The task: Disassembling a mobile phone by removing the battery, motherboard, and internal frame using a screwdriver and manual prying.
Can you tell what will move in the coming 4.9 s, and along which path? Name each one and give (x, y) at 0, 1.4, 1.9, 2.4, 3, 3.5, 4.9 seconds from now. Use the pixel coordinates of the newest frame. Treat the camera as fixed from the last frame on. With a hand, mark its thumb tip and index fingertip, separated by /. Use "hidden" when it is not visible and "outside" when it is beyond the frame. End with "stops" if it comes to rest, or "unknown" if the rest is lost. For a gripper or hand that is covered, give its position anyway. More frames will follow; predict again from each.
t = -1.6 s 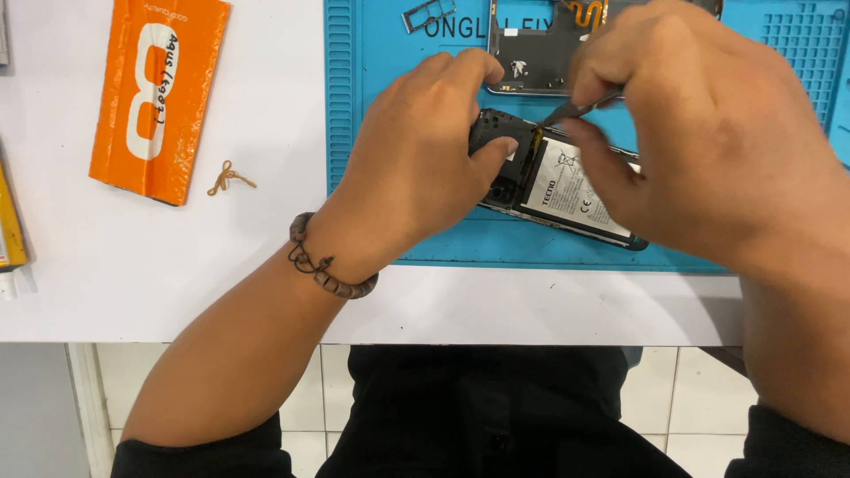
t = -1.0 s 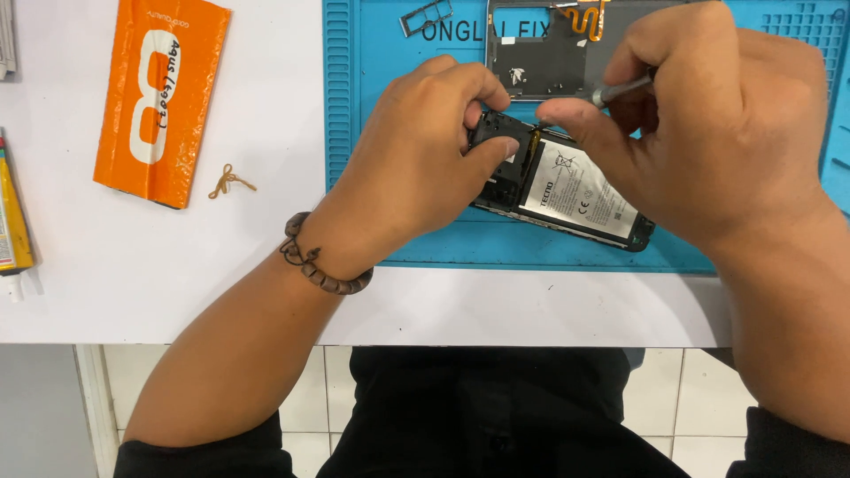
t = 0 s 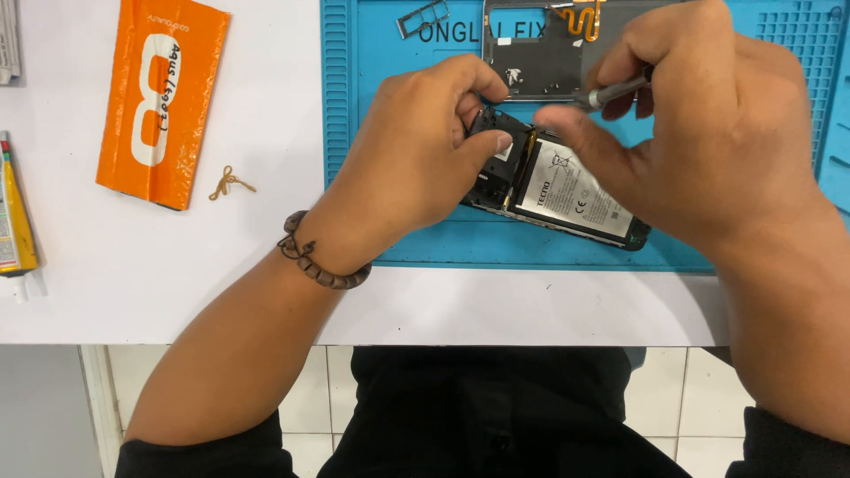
black plastic motherboard cover: (497, 157) (482, 77) (481, 63) (473, 58) (463, 60) (456, 54) (469, 55)
silver precision screwdriver with black cap: (611, 93) (732, 42) (692, 45) (690, 35) (666, 47) (668, 47) hidden
left hand: (503, 138)/(499, 111) (493, 67)/(501, 61) (489, 53)/(497, 51) (480, 55)/(488, 47) (477, 52)/(483, 33) (469, 50)/(478, 22) (474, 57)/(474, 41)
right hand: (551, 116)/(627, 70) (698, 49)/(731, 13) (718, 12)/(684, 12) (710, 50)/(707, 22) (721, 42)/(671, 10) (703, 45)/(666, 35) (595, 51)/(625, 65)

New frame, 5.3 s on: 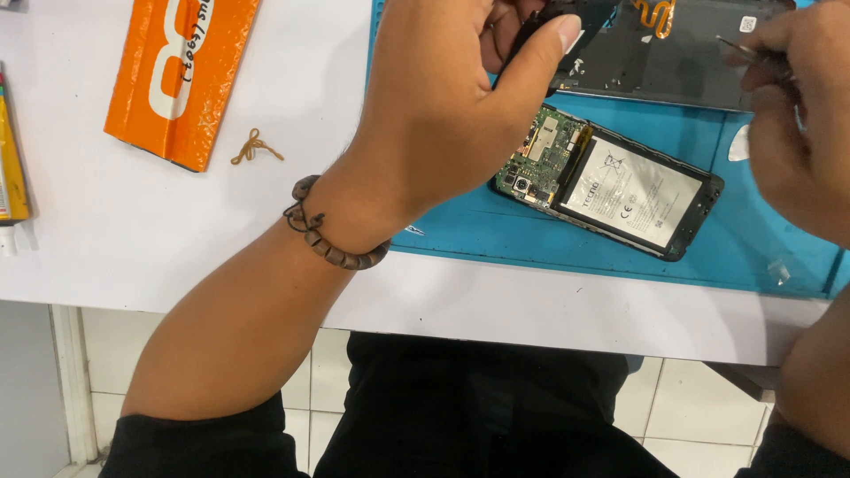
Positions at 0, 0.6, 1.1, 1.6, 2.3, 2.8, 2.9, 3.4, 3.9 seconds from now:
black plastic motherboard cover: (564, 24) (551, 24) (542, 25) (542, 28) (547, 31) (548, 25) (549, 25) (556, 24) (577, 33)
silver precision screwdriver with black cap: (770, 61) (730, 106) (721, 130) (689, 126) (614, 155) (650, 149) (667, 143) (717, 113) (773, 31)
left hand: (569, 20)/(512, 56) (557, 12)/(487, 56) (533, 4)/(469, 54) outside/(487, 52) (557, 4)/(493, 56) (561, 14)/(498, 56) (562, 13)/(499, 55) (563, 14)/(528, 30) (572, 16)/outside
right hand: (771, 86)/(746, 47) (738, 133)/(747, 82) (729, 126)/(736, 102) (626, 141)/(698, 76) (581, 156)/(644, 136) (655, 167)/(659, 166) (674, 186)/(675, 133) (677, 109)/(768, 84) (816, 11)/outside

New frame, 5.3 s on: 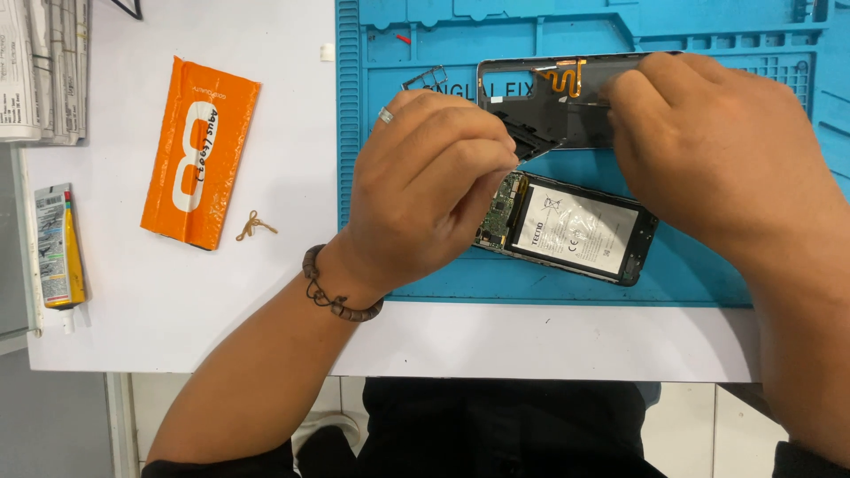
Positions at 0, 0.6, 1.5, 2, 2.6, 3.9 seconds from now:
black plastic motherboard cover: (523, 130) (491, 147) (512, 183) (522, 179) (521, 178) (515, 180)
silver precision screwdriver with black cap: hidden hidden (614, 174) (612, 182) (606, 177) (595, 183)
left hand: (506, 155)/(506, 168) (507, 146)/(503, 131) (539, 177)/(539, 138) (539, 182)/(532, 132) (519, 167)/(517, 123) (515, 163)/(516, 121)
right hand: (655, 108)/(655, 131) (635, 119)/(636, 142) (574, 155)/(570, 158) (593, 142)/(584, 155) (586, 142)/(591, 151) (597, 146)/(574, 154)

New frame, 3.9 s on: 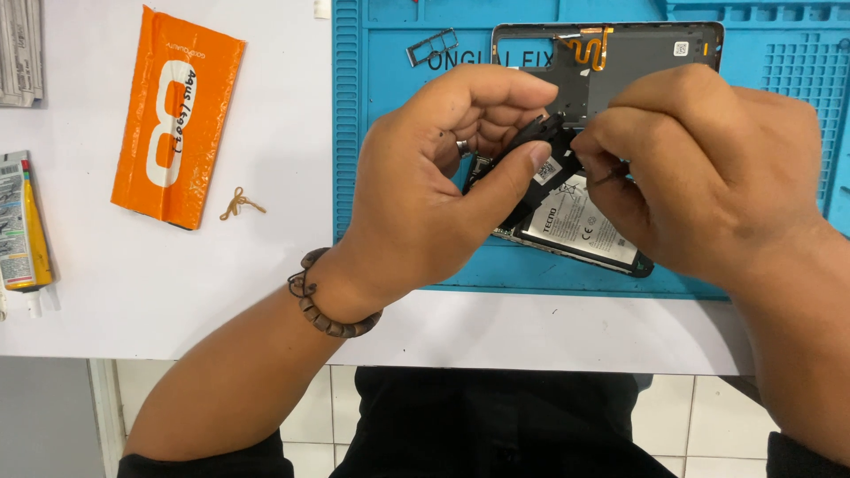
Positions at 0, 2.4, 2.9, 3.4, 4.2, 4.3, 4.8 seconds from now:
black plastic motherboard cover: (534, 165) (511, 115) (564, 97) (651, 46) (690, 44) (725, 42) (749, 64)
silver precision screwdriver with black cap: (619, 170) hidden (683, 97) (787, 46) hidden hidden hidden
left hand: (541, 146)/(546, 96) (517, 115)/(529, 106) (528, 122)/(554, 133) (516, 158)/(530, 153) (520, 123)/(513, 141) (524, 104)/(522, 121) (472, 120)/(493, 108)

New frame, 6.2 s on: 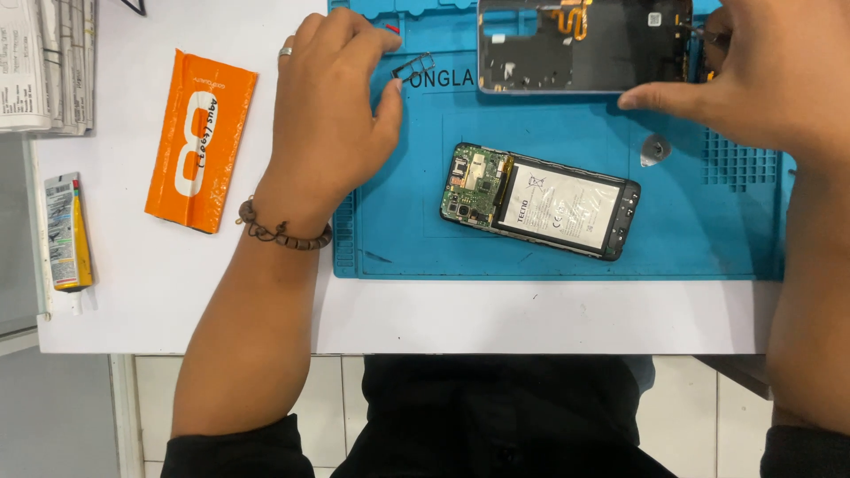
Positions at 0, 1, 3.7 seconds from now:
phone back cover with orange flex cable: (586, 42) (537, 65) (537, 65)
left hand: (389, 77)/(392, 41) (347, 26)/(359, 33) unknown
right hand: (632, 102)/outside outside (824, 199)/(823, 189)

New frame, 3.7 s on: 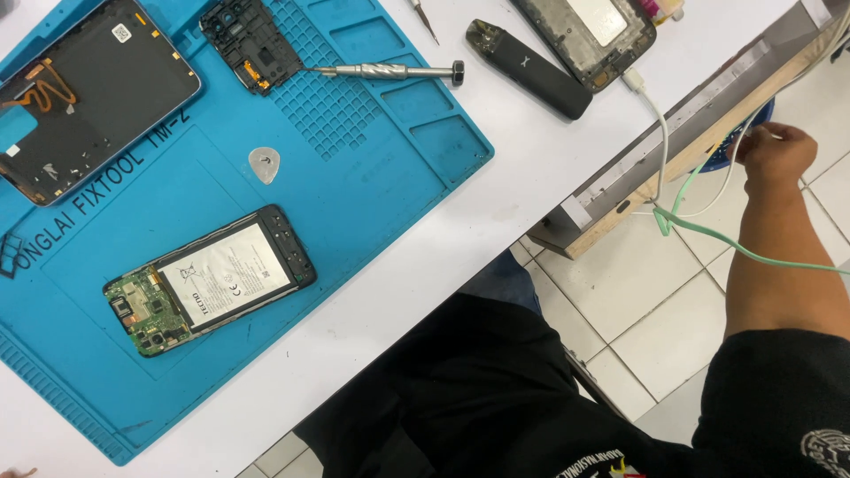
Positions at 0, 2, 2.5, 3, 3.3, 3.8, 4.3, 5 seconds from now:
opened phone body with battery and green motherboard: (210, 280) (210, 280) (210, 280) (210, 280) (421, 152) (444, 67) (467, 100) (417, 105)

